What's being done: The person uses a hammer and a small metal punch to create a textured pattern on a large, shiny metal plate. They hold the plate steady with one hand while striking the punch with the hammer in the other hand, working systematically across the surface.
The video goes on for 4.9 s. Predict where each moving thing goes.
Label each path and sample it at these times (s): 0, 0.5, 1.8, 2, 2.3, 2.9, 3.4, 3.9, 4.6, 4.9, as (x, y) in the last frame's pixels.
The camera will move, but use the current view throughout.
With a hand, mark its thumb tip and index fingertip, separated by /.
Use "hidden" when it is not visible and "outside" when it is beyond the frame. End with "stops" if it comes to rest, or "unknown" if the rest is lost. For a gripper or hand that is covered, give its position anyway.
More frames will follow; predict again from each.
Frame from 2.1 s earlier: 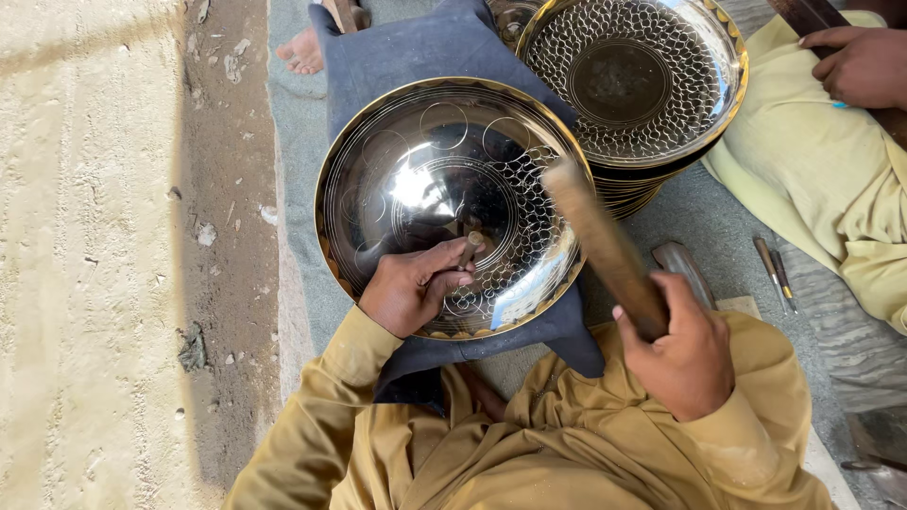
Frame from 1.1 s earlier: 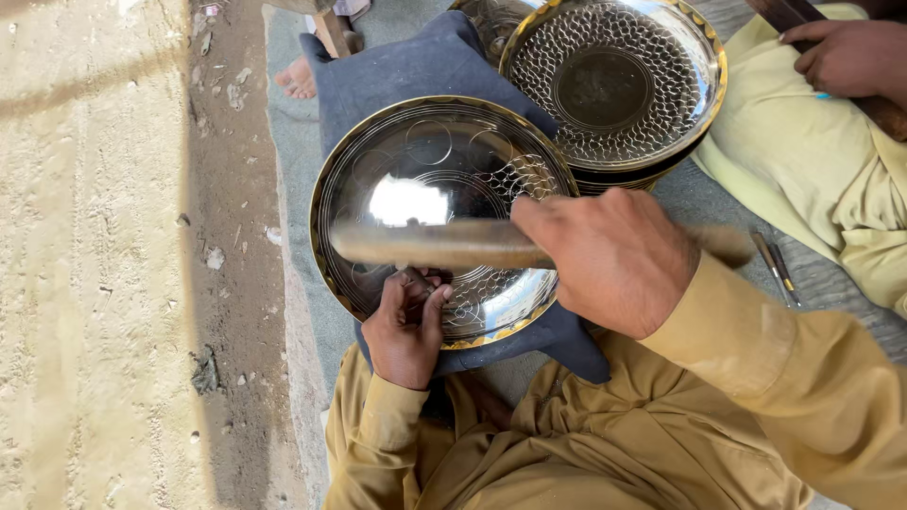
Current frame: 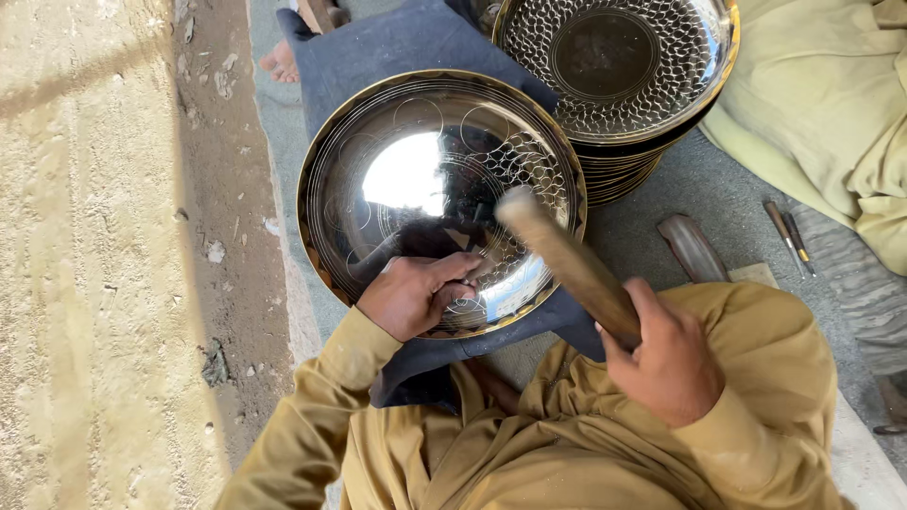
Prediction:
wooden mallet stick: (584, 278) (589, 312) (477, 206) (538, 207) (505, 215) (566, 262) (581, 322) (526, 212) (592, 305) (596, 338)
small metal punch: (478, 266) (480, 272) (387, 283) (396, 288) (397, 276) (460, 272) (488, 283) (423, 275) (489, 278) (517, 302)
left hand: (470, 290)/(482, 253) (462, 288)/(491, 260) (429, 283)/(402, 282) (430, 283)/(395, 269) (439, 283)/(413, 282) (461, 302)/(462, 261) (469, 301)/(499, 275) (454, 296)/(422, 271) (482, 308)/(489, 265) (487, 317)/(518, 293)
right hand: (602, 331)/(618, 304) (580, 341)/(603, 334) (492, 211)/(482, 174) (501, 236)/(501, 213) (512, 214)/(502, 193) (618, 314)/(610, 248) (586, 363)/(609, 349) (587, 227)/(564, 193) (624, 354)/(630, 300) (597, 368)/(614, 352)

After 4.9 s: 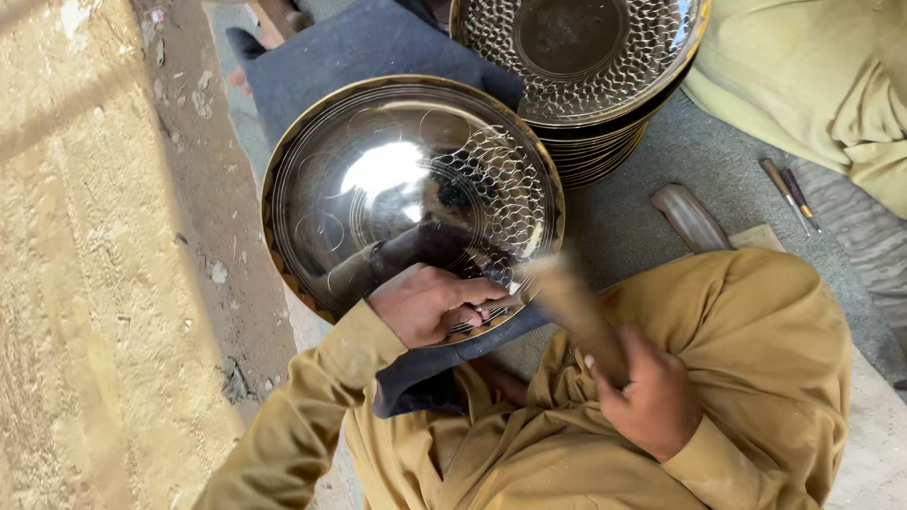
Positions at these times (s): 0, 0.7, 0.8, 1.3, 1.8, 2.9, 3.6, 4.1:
wooden mallet stick: (588, 326) (586, 314) (601, 295) (660, 314) (583, 258) (549, 229) (627, 316) (564, 234)
small metal punch: (502, 300) (495, 279) (485, 271) (513, 295) (471, 268) (441, 269) (513, 292) (461, 271)
left hand: (474, 320)/(502, 292) (472, 307)/(502, 273) (473, 302)/(488, 257) (484, 314)/(517, 288) (460, 300)/(468, 259) (457, 299)/(442, 265) (472, 309)/(510, 282) (460, 298)/(461, 265)
right hand: (592, 356)/(608, 338) (600, 358)/(612, 334) (601, 345)/(625, 325) (616, 340)/(647, 329) (615, 305)/(622, 269) (613, 260)/(578, 210) (625, 347)/(644, 314) (606, 282)/(604, 239)

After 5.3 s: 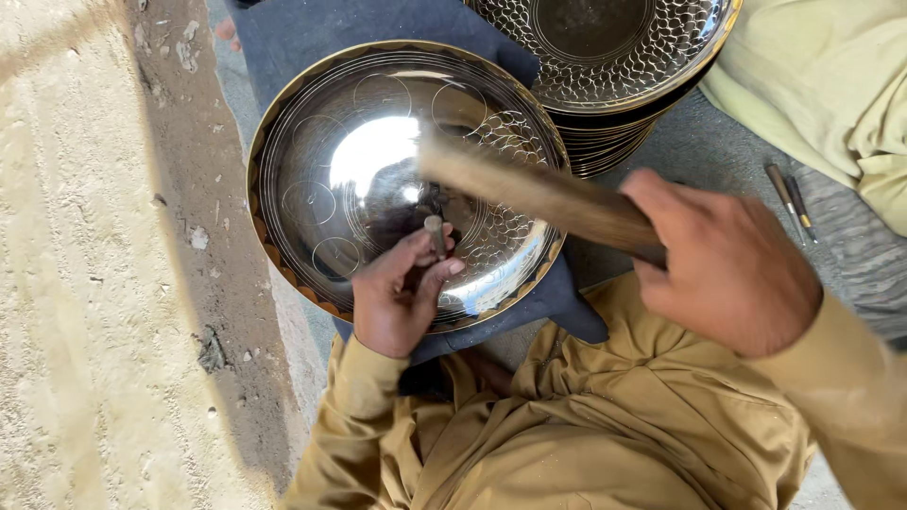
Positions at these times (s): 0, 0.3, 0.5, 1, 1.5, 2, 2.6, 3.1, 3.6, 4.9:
wooden mallet stick: (588, 210) (625, 283) (691, 301) (655, 217) (576, 235) (517, 206) (562, 195) (607, 206) (641, 282) (474, 204)
small metal punch: (437, 238) (518, 265) (527, 272) (484, 244) (468, 247) (407, 266) (411, 262) (475, 239) (507, 264) (397, 282)
left hand: (456, 262)/(442, 226) (485, 281)/(525, 252) (492, 284)/(533, 263) (452, 273)/(477, 229) (469, 272)/(469, 233) (444, 271)/(419, 269) (451, 269)/(426, 261) (468, 271)/(480, 227) (466, 281)/(510, 253) (433, 268)/(407, 265)
right hand: (638, 258)/(630, 211) (635, 327)/(653, 290) (647, 327)/(694, 311) (655, 275)/(685, 250) (640, 279)/(619, 225) (550, 218)/(522, 186) (590, 200)/(568, 173) (627, 271)/(651, 223) (621, 317)/(651, 299) (440, 229)/(447, 198)

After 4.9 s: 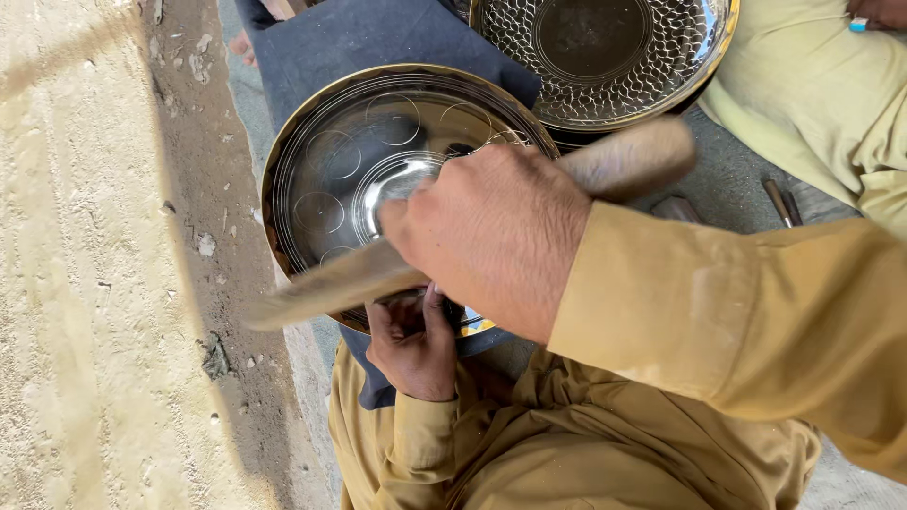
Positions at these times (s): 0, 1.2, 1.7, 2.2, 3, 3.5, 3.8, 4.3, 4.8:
wooden mallet stick: (475, 227) (552, 243) (578, 258) (458, 243) (613, 295) (600, 232) (561, 161) (673, 291) (650, 280)
small metal punch: (400, 299) (451, 267) (451, 261) (390, 300) (517, 272) (367, 255) (354, 288) (465, 237) (525, 252)
shiny gold-rimmed plate with partial pattern: (414, 203) (414, 203) (414, 203) (414, 203) (414, 203) (416, 216) (417, 227) (421, 208) (421, 208)
left hand: (434, 285)/(409, 283) (459, 286)/(453, 265) (450, 279)/(452, 246) (429, 287)/(403, 286) (473, 292)/(517, 261) (402, 275)/(398, 259) (387, 314)/(361, 271) (475, 278)/(465, 221) (502, 274)/(530, 239)
right hand: (442, 251)/(448, 221) (620, 281)/(595, 222) (637, 300)/(619, 245) (437, 242)/(437, 219) (625, 337)/(646, 300) (588, 299)/(612, 271) (587, 233)/(597, 184) (671, 321)/(703, 268) (676, 338)/(684, 275)

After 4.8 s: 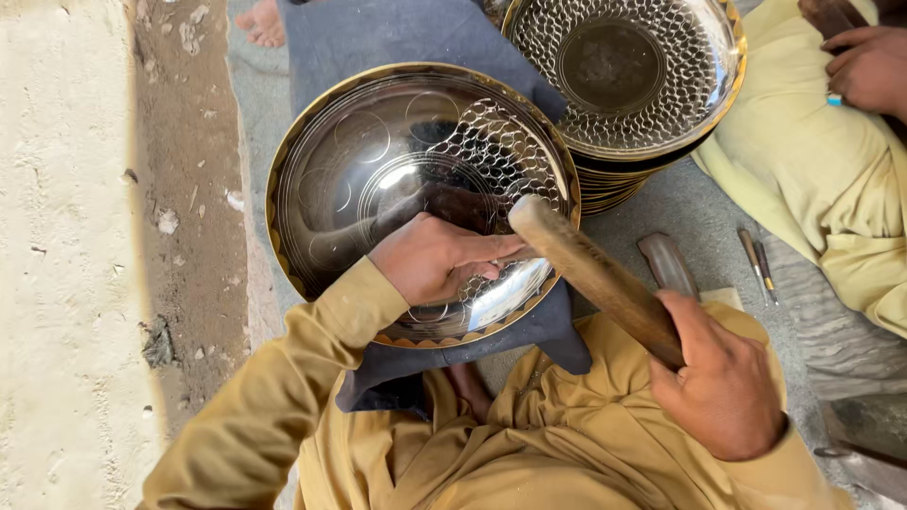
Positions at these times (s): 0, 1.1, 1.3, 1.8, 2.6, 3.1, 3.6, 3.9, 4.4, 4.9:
wooden mallet stick: (624, 297) (588, 237) (540, 228) (618, 255) (622, 322) (588, 274) (583, 253) (580, 242) (593, 321) (584, 287)
small metal punch: (516, 256) (474, 237) (427, 260) (507, 247) (519, 281) (476, 247) (418, 267) (488, 257) (517, 283) (487, 263)
left hand: (490, 276)/(523, 244) (459, 263)/(468, 223) (452, 262)/(436, 246) (477, 267)/(514, 230) (483, 286)/(530, 270) (461, 270)/(472, 232) (443, 271)/(421, 255) (469, 280)/(482, 239) (454, 283)/(516, 271) (450, 286)/(486, 252)
right hand: (641, 353)/(655, 295) (642, 286)/(631, 224) (623, 251)/(592, 214) (637, 316)/(663, 253) (582, 340)/(619, 330) (631, 324)/(627, 253) (594, 264)/(584, 230) (626, 311)/(624, 222) (586, 361)/(620, 314) (610, 342)/(618, 274)

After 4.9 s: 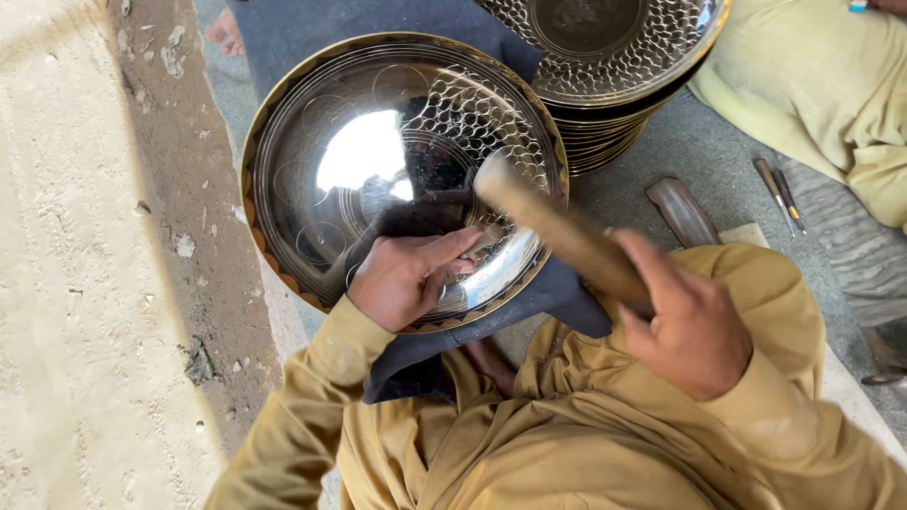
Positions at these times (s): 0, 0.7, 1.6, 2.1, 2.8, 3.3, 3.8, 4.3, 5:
wooden mallet stick: (588, 252) (594, 225) (592, 292) (564, 223) (537, 180) (597, 254) (571, 313) (503, 200) (566, 205)
small metal punch: (482, 241) (413, 257) (500, 265) (438, 239) (418, 252) (464, 250) (497, 276) (414, 259) (442, 252)
left hand: (448, 270)/(478, 229) (445, 266)/(424, 259) (465, 280)/(507, 253) (449, 271)/(445, 241) (447, 271)/(427, 253) (468, 276)/(464, 238) (478, 295)/(510, 262) (444, 280)/(429, 261) (461, 281)/(453, 242)
right hand: (624, 307)/(623, 234) (563, 237)/(534, 186) (598, 334)/(622, 271) (626, 260)/(577, 184) (520, 166)/(493, 118) (665, 305)/(626, 222) (597, 356)/(603, 300) (560, 212)/(523, 178) (639, 219)/(603, 190)

